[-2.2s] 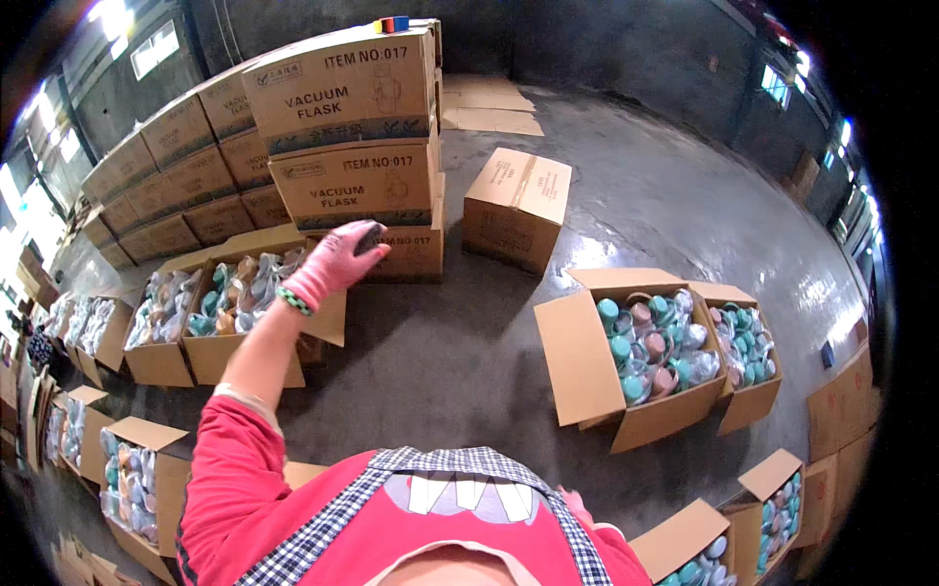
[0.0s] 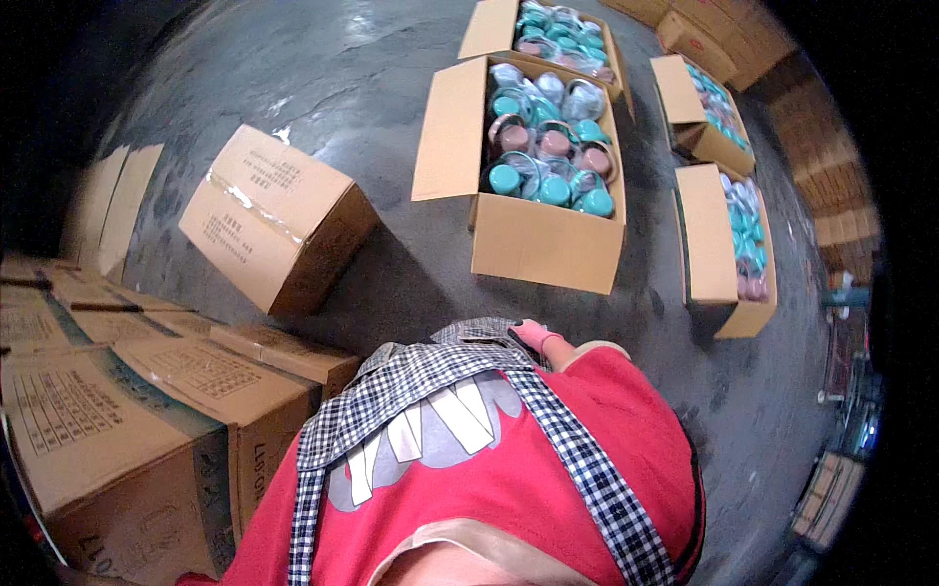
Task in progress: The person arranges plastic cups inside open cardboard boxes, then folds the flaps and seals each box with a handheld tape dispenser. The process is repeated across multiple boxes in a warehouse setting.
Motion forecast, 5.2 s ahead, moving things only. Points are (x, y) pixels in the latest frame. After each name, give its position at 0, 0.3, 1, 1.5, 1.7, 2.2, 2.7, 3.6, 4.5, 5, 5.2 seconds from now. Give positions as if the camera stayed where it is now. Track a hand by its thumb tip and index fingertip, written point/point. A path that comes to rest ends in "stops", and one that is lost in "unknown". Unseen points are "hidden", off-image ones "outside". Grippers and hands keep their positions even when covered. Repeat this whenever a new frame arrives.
blue and orange tape dispenser: hidden hidden (739, 317) (765, 305) (806, 285) (824, 226) (774, 145) (757, 93) (765, 142) (758, 156) (757, 156)
right hand: (504, 325)/(514, 330) (521, 304)/(526, 303) (650, 352)/(639, 352) (720, 347)/(710, 351) (777, 323)/(768, 326) (792, 258)/(802, 251) (761, 174)/(751, 176) (748, 126)/(740, 127) (753, 172)/(746, 174) (749, 187)/(743, 189) (751, 190)/(745, 193)

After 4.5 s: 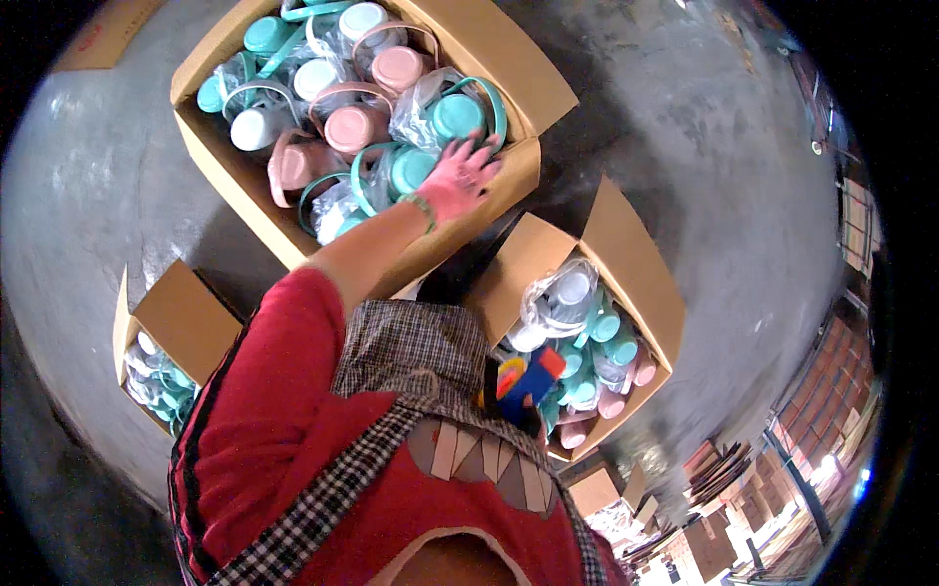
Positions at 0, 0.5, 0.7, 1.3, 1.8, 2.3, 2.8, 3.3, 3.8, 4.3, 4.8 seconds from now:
blue and orange tape dispenser: (525, 381) (520, 379) (520, 380) (603, 380) (518, 451) (517, 439) (501, 412) (446, 380) (417, 222) (381, 189) (371, 236)
cardboard box of cups: (359, 129) (359, 129) (371, 147) (385, 154) (373, 155) (371, 148) (370, 140) (350, 142) (321, 128) (320, 130) (319, 120)
left hand: (488, 198)/(503, 164) (393, 201)/(386, 176) (396, 295)/(381, 283) (390, 293)/(397, 297) (390, 294)/(396, 293) (361, 283)/(380, 293) (377, 296)/(388, 311) (354, 292)/(361, 314) (273, 179)/(282, 156) (284, 179)/(286, 167) (328, 178)/(332, 177)
right hand: (524, 399)/(512, 394) (531, 402)/(522, 396) (538, 403)/(531, 397) (617, 400)/(608, 380) (537, 451)/(536, 429) (539, 456)/(530, 428) (529, 427)/(518, 400) (478, 388)/(462, 361) (451, 239)/(443, 216) (398, 188)/(400, 191) (402, 250)/(392, 228)

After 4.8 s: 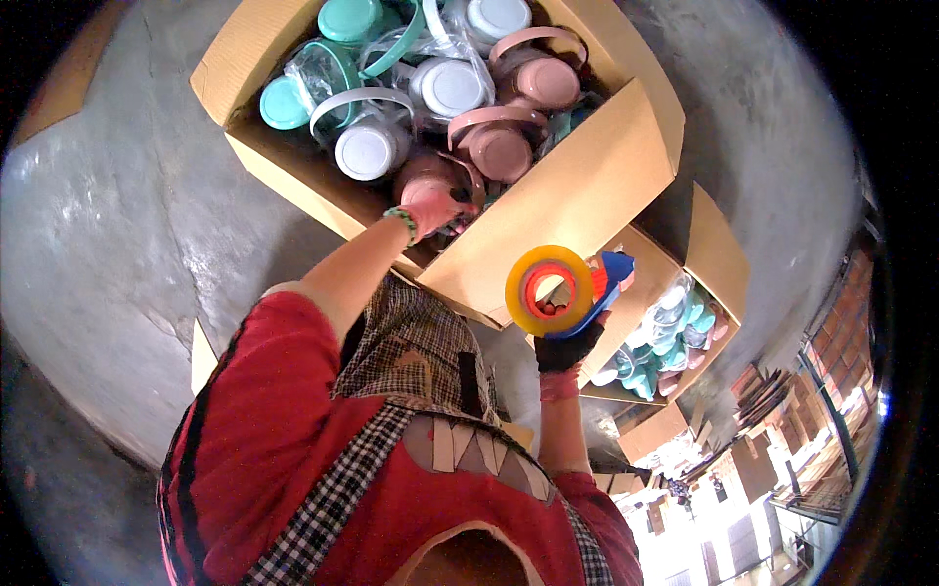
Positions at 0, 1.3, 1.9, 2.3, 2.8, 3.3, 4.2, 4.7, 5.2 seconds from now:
blue and orange tape dispenser: (563, 290) (591, 338) (614, 334) (624, 335) (546, 206) (536, 160) (537, 162) (535, 203) (540, 202)
cardboard box of cups: (448, 139) (465, 143) (454, 158) (454, 157) (452, 152) (427, 139) (455, 136) (426, 159) (447, 156)
pink plastic cup with handle: (436, 183) (432, 196) (432, 196) (426, 197) (425, 188) (428, 200) stops
left hand: (466, 204)/(462, 198) (522, 235)/(523, 190) (513, 330)/(517, 308) (470, 244)/(465, 225) (439, 214)/(442, 214) (448, 183)/(446, 146) (263, 198)/(280, 162) (229, 136)/(225, 133) (93, 211)/(154, 191)
right hand: (605, 310)/(581, 278) (585, 346)/(618, 332) (588, 341)/(611, 327) (594, 344)/(620, 334) (571, 223)/(556, 213) (556, 161)/(546, 169) (568, 160)/(552, 169) (558, 210)/(540, 213) (568, 199)/(552, 205)

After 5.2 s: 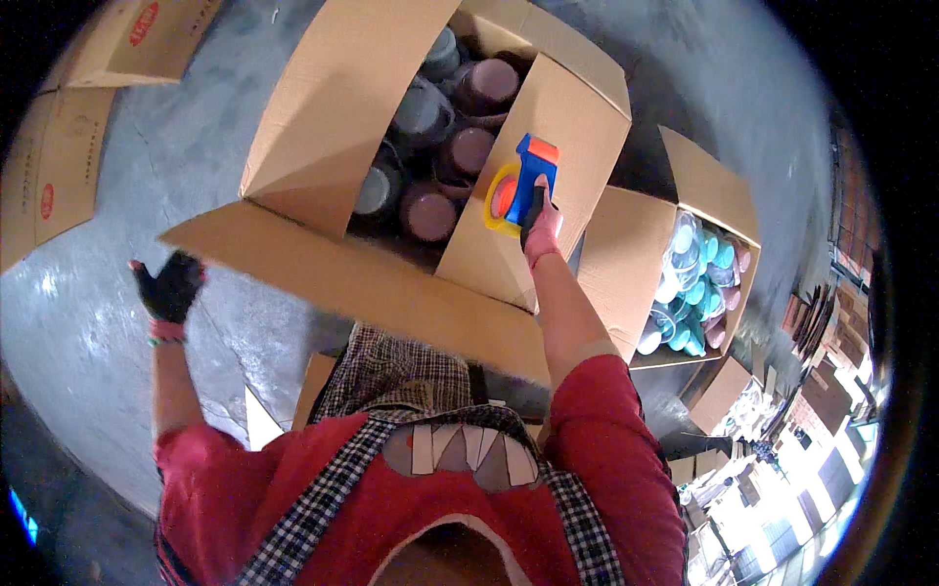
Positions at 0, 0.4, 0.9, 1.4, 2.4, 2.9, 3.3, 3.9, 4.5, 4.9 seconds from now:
blue and orange tape dispenser: (521, 186) (628, 114) (643, 131) (613, 99) (502, 170) (473, 150) (409, 119) (465, 141) (618, 254) (587, 240)
cardboard box of cups: (433, 176) (446, 140) (447, 164) (448, 166) (439, 158) (435, 146) stops
left hand: (135, 263)/(188, 242) (486, 182)/(435, 150) (466, 176)/(416, 166) (473, 173)/(425, 162) (426, 121)/(435, 121) (357, 107)/(361, 111) (275, 87)/(273, 98) (274, 77)/(261, 88) (564, 265)/(574, 224) (557, 245)/(556, 228)
right hand: (543, 172)/(533, 186) (651, 113)/(637, 109) (648, 119)/(633, 119) (647, 82)/(614, 79) (513, 178)/(522, 168) (486, 163)/(501, 153) (412, 126)/(437, 119) (478, 159)/(496, 141) (626, 267)/(633, 253) (573, 241)/(581, 236)

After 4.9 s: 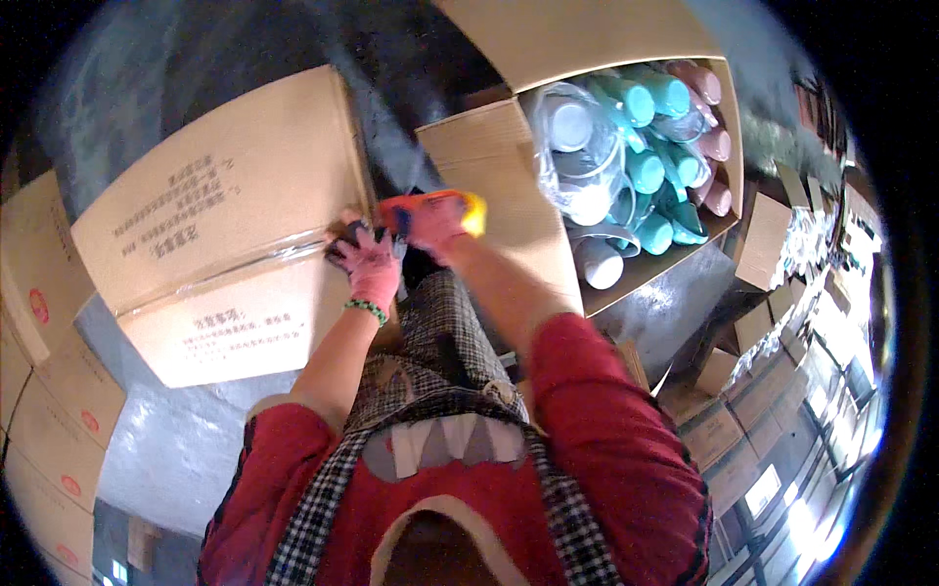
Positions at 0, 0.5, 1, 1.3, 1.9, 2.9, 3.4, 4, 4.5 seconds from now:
blue and orange tape dispenser: (433, 214) (547, 321) (563, 452) (594, 427) (661, 397) (708, 242) (744, 233) (698, 194) (717, 189)
cardboard box of cups: (602, 161) (602, 161) (602, 161) (602, 161) (636, 205) (675, 180) (677, 182) (639, 178) (637, 183)
teal plastic cup with handle: (653, 231) (653, 231) (653, 231) (653, 231) (653, 231) (688, 216) (682, 216) (691, 232) (691, 232)
left hand: (393, 252)/(384, 232) (393, 251)/(375, 234) (431, 356)/(419, 345) (501, 310)/(501, 320) (562, 326)/(549, 314) (689, 200)/(678, 199) (688, 187)/(682, 188) (654, 287)/(653, 273) (544, 306)/(537, 301)
right hand: (411, 233)/(424, 214) (544, 321)/(557, 329) (568, 448)/(563, 449) (605, 425)/(598, 423) (664, 396)/(655, 402) (704, 232)/(704, 237) (760, 223)/(752, 212) (698, 215)/(702, 192) (717, 195)/(711, 188)

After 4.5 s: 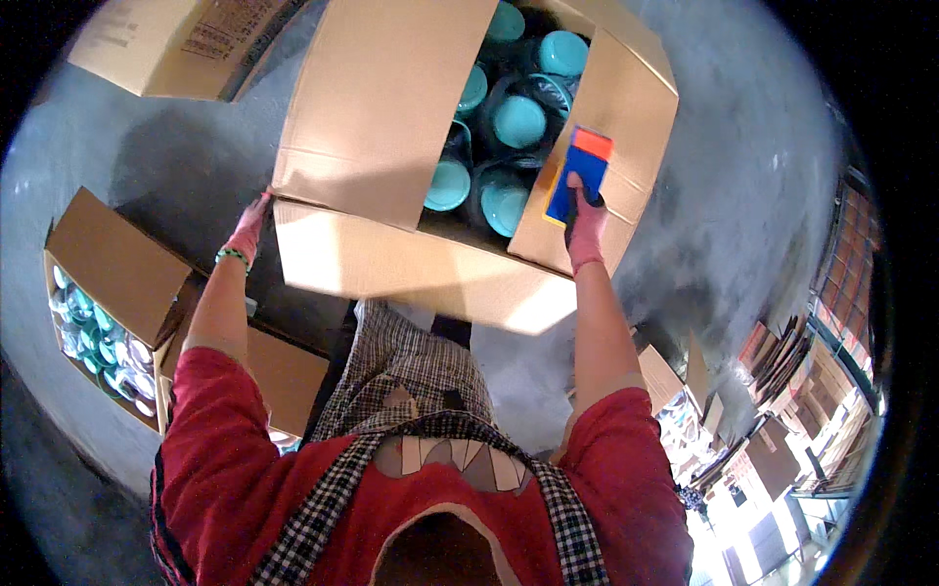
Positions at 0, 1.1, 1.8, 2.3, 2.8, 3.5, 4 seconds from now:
blue and orange tape dispenser: (580, 176) (682, 132) (686, 62) (559, 84) (564, 85) (572, 146) (480, 95)
cardboard box of cups: (477, 146) (494, 121) (505, 130) (489, 135) (478, 122) (471, 129) (471, 129)
left hand: (267, 187)/(274, 192) (521, 157)/(451, 126) (522, 159)/(449, 136) (535, 152)/(466, 128) (475, 101)/(457, 66) (522, 116)/(530, 134) (246, 61)/(253, 67)
right hand: (574, 175)/(573, 180) (697, 131)/(675, 127) (715, 55)/(686, 46) (561, 90)/(565, 103) (567, 83)/(568, 94) (587, 159)/(588, 145) (497, 105)/(514, 95)

